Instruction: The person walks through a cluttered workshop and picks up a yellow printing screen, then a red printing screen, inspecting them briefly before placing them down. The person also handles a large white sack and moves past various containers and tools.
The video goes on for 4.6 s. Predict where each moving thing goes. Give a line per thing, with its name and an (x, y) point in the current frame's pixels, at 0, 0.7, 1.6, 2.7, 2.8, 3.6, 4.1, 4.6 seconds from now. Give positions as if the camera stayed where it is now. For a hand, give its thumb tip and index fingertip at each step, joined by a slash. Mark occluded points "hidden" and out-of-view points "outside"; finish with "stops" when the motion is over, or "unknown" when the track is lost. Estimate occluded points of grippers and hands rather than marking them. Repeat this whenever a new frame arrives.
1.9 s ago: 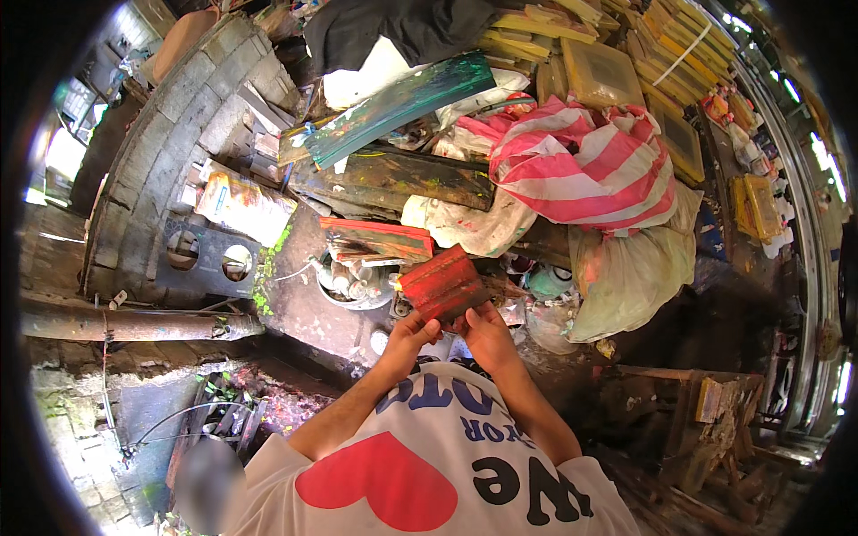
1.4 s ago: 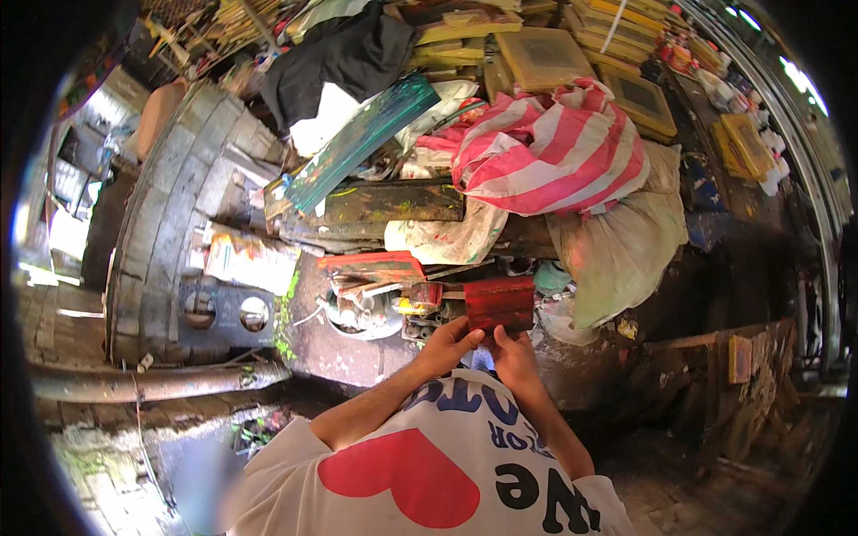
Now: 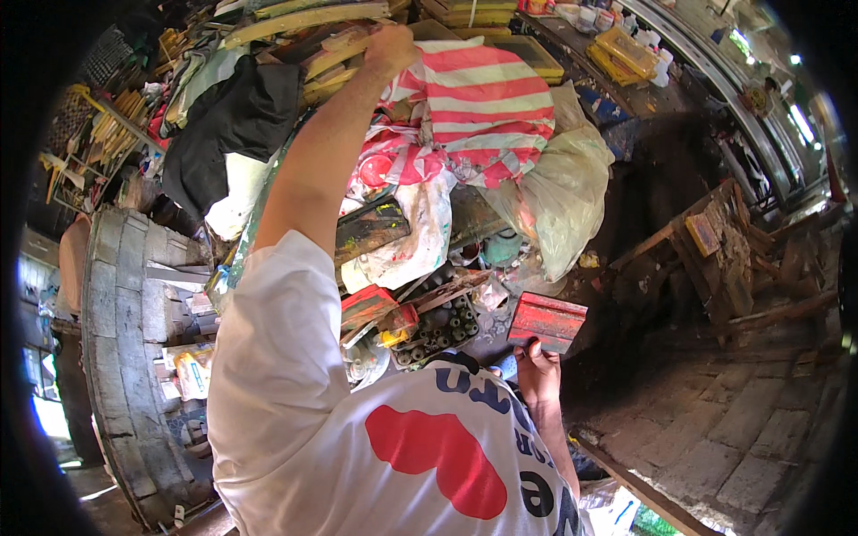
red squeegee: (547, 323) (536, 305) (688, 302) (673, 146) (673, 146) (685, 130) (725, 143) (733, 143)
left hand: (414, 54)/(403, 47) (478, 322)/(478, 318) (658, 320)/(658, 307) (670, 150)/(665, 147) (669, 147)/(664, 145) (679, 133)/(676, 138) (720, 137)/(717, 142) (730, 139)/(727, 142)
right hand: (538, 345)/(539, 333) (532, 330)/(534, 313) (680, 316)/(678, 306) (679, 155)/(675, 151) (679, 153)/(674, 149) (693, 137)/(691, 135) (728, 152)/(723, 150) (737, 152)/(732, 149)

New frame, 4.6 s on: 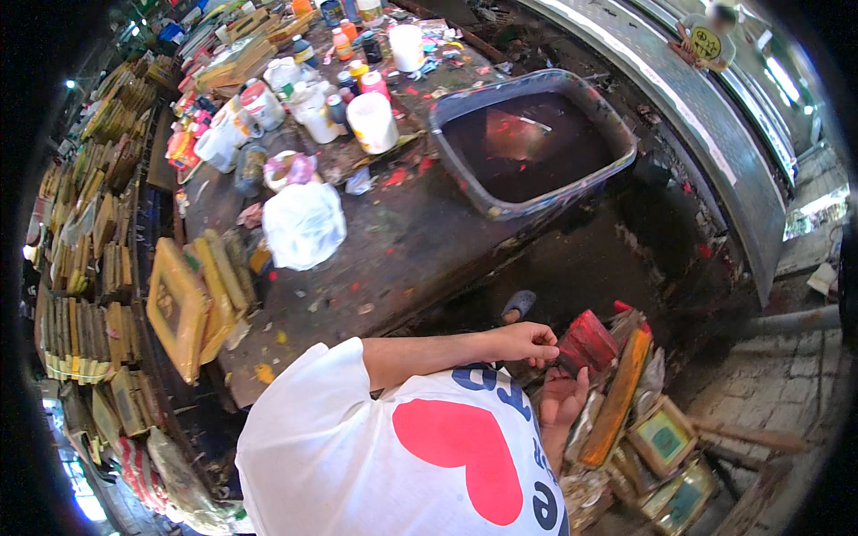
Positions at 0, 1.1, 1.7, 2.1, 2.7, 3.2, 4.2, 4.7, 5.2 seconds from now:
red squeegee: (587, 344) (672, 148) (611, 89) (550, 34) (478, 9) outside outside (334, 2) (334, 2)
left hand: (558, 353)/(554, 352) (667, 156)/(665, 162) (612, 102)/(606, 105) (555, 43)/(554, 48) (485, 14)/(486, 18) (442, 2)/(440, 5) outside (321, 6)/(311, 8) (310, 19)/(289, 26)
right hand: (588, 372)/(583, 353) (682, 156)/(672, 152) (625, 94)/(616, 91) (563, 36)/(554, 35) (488, 4)/(483, 7) outside outside outside outside

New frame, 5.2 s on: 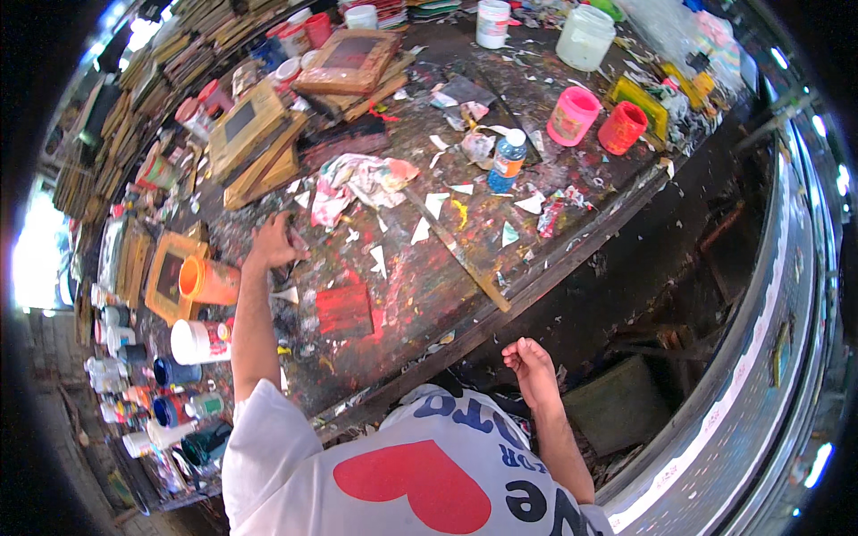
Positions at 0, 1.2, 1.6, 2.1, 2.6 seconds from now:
grey paint-stained squeegee: (291, 245) (727, 299) (738, 263) (746, 193) (745, 164)
left hand: (305, 256)/(284, 210) (722, 333)/(731, 327) (725, 270)/(729, 263) (738, 201)/(738, 198) (743, 180)/(743, 178)
right hand: (520, 341)/(509, 351) (714, 318)/(713, 309) (741, 276)/(735, 269) (750, 204)/(744, 200) (749, 173)/(743, 167)

